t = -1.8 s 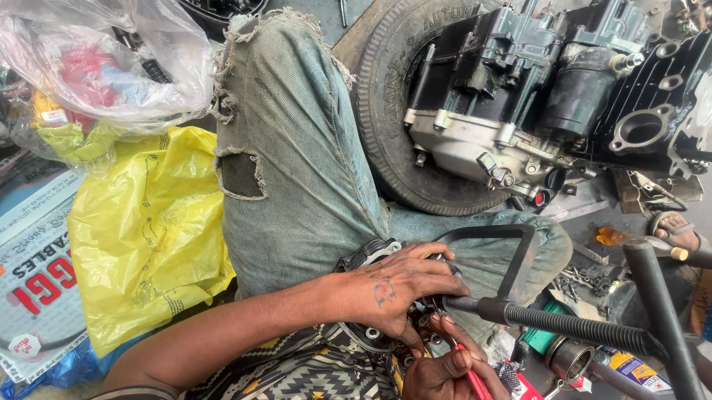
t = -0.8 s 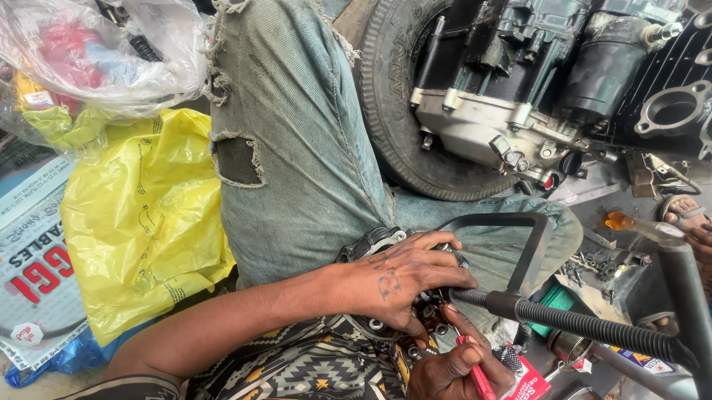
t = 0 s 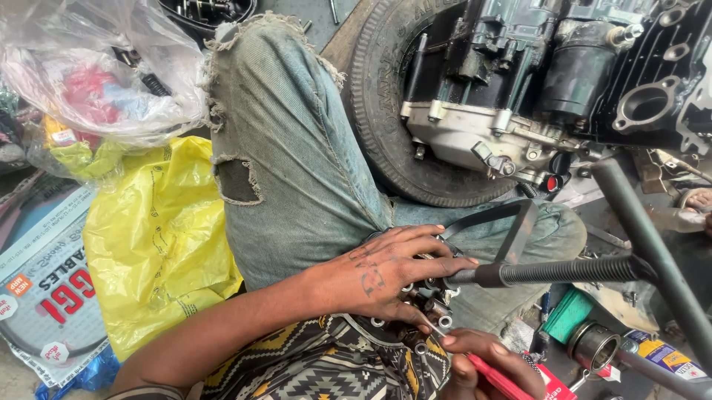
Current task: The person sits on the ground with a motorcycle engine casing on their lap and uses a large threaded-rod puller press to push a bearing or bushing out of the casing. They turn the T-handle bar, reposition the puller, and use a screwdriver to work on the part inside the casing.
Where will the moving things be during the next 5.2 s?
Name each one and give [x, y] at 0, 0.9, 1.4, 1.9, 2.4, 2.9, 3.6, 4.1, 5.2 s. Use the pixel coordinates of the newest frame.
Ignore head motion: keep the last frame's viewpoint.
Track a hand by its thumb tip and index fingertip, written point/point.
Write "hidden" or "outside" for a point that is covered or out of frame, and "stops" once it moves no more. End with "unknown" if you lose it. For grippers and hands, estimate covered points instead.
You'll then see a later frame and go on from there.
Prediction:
C-frame threaded puller with T-handle: [503, 274] [509, 271] [506, 271] [497, 259] [498, 258] [498, 262] [492, 263] stops
red-handled screwdriver: [478, 362] [443, 200] [470, 221] [474, 211] hidden hidden hidden hidden hidden
metal engine cylinder head casing: [403, 306] [415, 297] [411, 297] [405, 293] [402, 293] [400, 294] [398, 294] [399, 293] [404, 295]
left hand: [419, 336]/[475, 265] [447, 224]/[460, 198] [487, 189]/[505, 196] [477, 190]/[484, 211] [502, 209]/[509, 231] [497, 206]/[507, 228] [503, 214]/[512, 229] [506, 217]/[519, 228] [518, 215]/[518, 240]
right hand: [464, 356]/[501, 346] [483, 324]/[509, 305] [485, 285]/[522, 261] [466, 280]/[470, 258] [457, 275]/[454, 258] [457, 283]/[451, 273] [441, 289]/[443, 272] [433, 292]/[441, 275] [412, 301]/[438, 269]

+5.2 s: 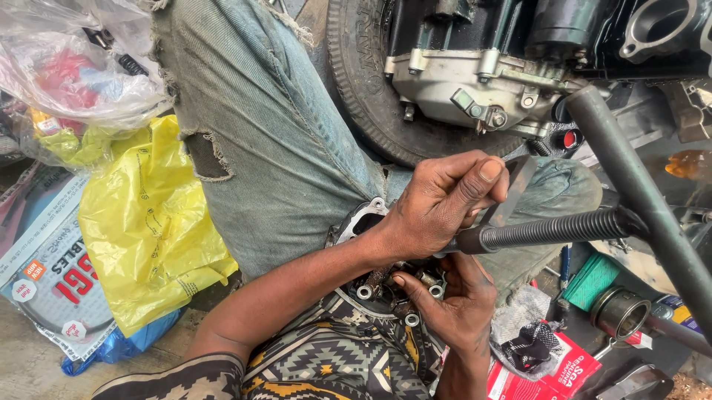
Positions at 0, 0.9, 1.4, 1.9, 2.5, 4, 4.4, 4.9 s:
left hand: [491, 174]/[499, 204] [498, 162]/[508, 197] [486, 158]/[489, 201] [484, 151]/[491, 195] [488, 157]/[491, 201] [490, 164]/[480, 205] [490, 166]/[479, 207] [478, 152]/[476, 192]
right hand: [400, 278]/[428, 243] [409, 268]/[433, 238] [404, 269]/[428, 246] [404, 268]/[430, 246] [405, 268]/[428, 245] [414, 258]/[432, 239] [410, 261]/[435, 234] [416, 261]/[452, 240]

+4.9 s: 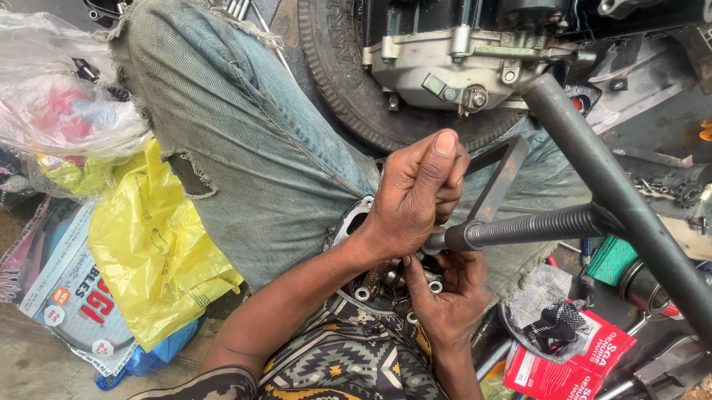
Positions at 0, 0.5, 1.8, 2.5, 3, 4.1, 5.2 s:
left hand: [441, 144]/[449, 185] [449, 145]/[452, 188] [451, 147]/[448, 192] [419, 129]/[430, 176] [426, 125]/[438, 171] [460, 150]/[455, 192] [465, 154]/[454, 193]
right hand: [409, 259]/[443, 234] [406, 256]/[427, 230] [406, 258]/[424, 239] [401, 272]/[421, 248] [401, 282]/[423, 247] [407, 276]/[425, 244] [409, 263]/[423, 250]

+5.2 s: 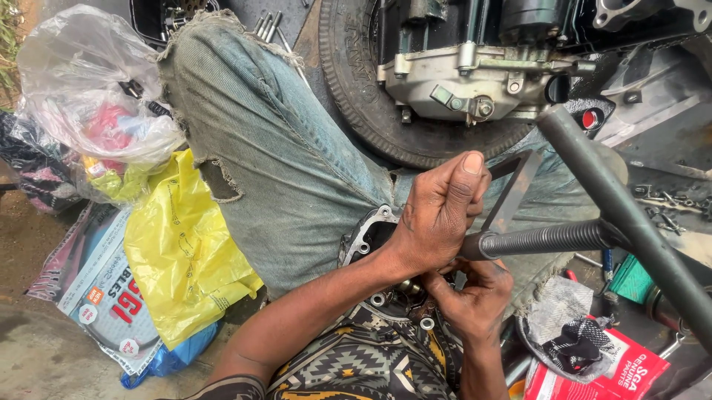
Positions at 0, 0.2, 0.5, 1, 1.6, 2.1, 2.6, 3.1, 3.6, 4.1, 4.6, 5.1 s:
C-frame threaded puller with T-handle: [488, 244] [485, 248] [489, 251] [490, 244] [533, 291] [530, 281] [532, 284] [522, 262] [515, 259] [506, 244] [539, 296] [536, 303]
red-handled screwdriver: hidden hidden hidden hidden hidden hidden hidden hidden [453, 231] [436, 226] [434, 207] [456, 220]
metal engine cylinder head casing: [402, 278] [402, 280] [403, 281] [405, 281] [413, 287] [413, 287] [413, 287] [413, 287] [413, 287] [413, 287] [407, 302] [408, 292]
left hand: [476, 163]/[468, 199] [474, 170]/[467, 208] [483, 176]/[473, 215] [481, 175]/[476, 217] [507, 194]/[504, 223] [516, 213]/[508, 223] [504, 171]/[485, 229] [498, 166]/[486, 217] [458, 132]/[460, 186] [454, 228]/[471, 209] [446, 326]/[476, 218] [452, 338]/[490, 239]
right hand: [426, 270]/[439, 257] [425, 271]/[435, 261] [429, 273]/[434, 264] [434, 273]/[441, 269] [454, 302]/[524, 191] [456, 296]/[495, 192] [456, 312]/[503, 182] [448, 296]/[496, 172] [462, 297]/[502, 176] [490, 289]/[498, 202] [597, 376]/[696, 173] [683, 348]/[630, 315]

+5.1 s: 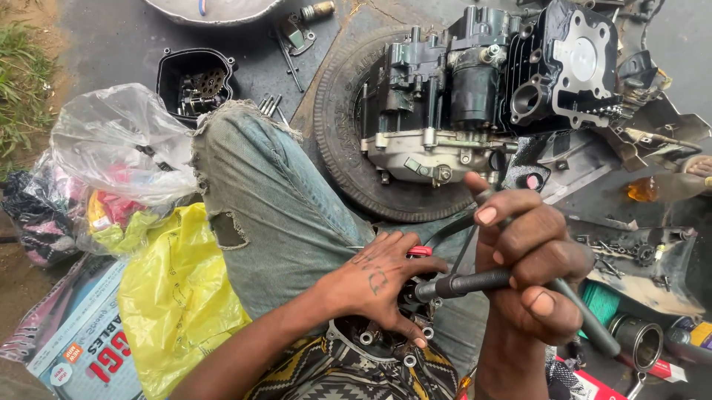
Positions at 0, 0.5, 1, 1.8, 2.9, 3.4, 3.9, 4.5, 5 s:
C-frame threaded puller with T-handle: [458, 286] [459, 301] [461, 303] [453, 301] [446, 293] [455, 297] [458, 280] [441, 270] [456, 296]
red-handled screwdriver: [416, 251] hidden hidden hidden hidden hidden [464, 223] [472, 230] [535, 319]
left hand: [419, 351]/[444, 266] [484, 248]/[479, 270] [483, 248]/[494, 264] [482, 250]/[489, 266] [471, 234]/[467, 258] [474, 244]/[479, 257] [469, 245]/[482, 236] [460, 227]/[458, 234] [481, 244]/[450, 247]
right hand: [537, 295]/[518, 289] [533, 306]/[513, 306] [522, 288]/[520, 292] [504, 262]/[547, 265] [515, 261]/[468, 213] [543, 262]/[498, 212] [479, 222]/[486, 210] [457, 242]/[464, 225] [526, 319]/[534, 312]

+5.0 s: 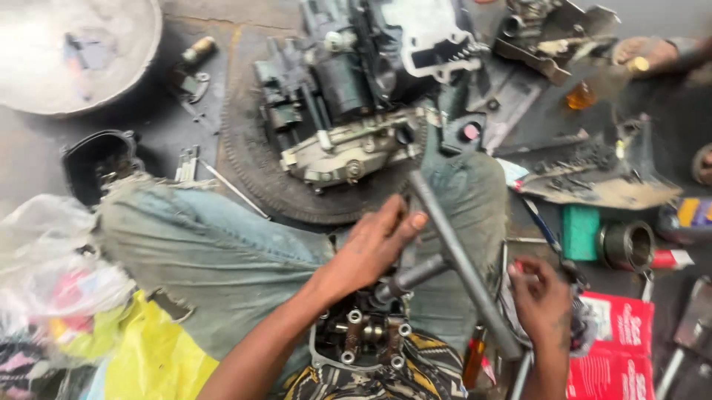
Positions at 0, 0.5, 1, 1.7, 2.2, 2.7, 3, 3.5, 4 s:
C-frame threaded puller with T-handle: [414, 277] [441, 276] [438, 286] [449, 277] [425, 276] [422, 276] [417, 285] [405, 281] [393, 277]
red-handled screwdriver: [518, 268] [500, 265] [472, 260] hidden hidden hidden hidden hidden hidden
metal engine cylinder head casing: [362, 329] [361, 321] [358, 323] [367, 321] [352, 328] [349, 327] stops
left hand: [420, 219]/[399, 229] [427, 248]/[448, 235] [422, 267]/[438, 242] [429, 258]/[445, 234] [400, 260]/[427, 234] [400, 256]/[427, 228] [395, 264]/[423, 235] [385, 267]/[409, 235] [385, 264]/[404, 228]
right hand: [512, 270]/[519, 259] [370, 352]/[391, 310] [363, 352]/[402, 296] [412, 345]/[428, 303] [410, 332]/[417, 300] [412, 335]/[434, 309] [406, 333]/[421, 308] [524, 292]/[525, 292] [461, 363]/[479, 357]

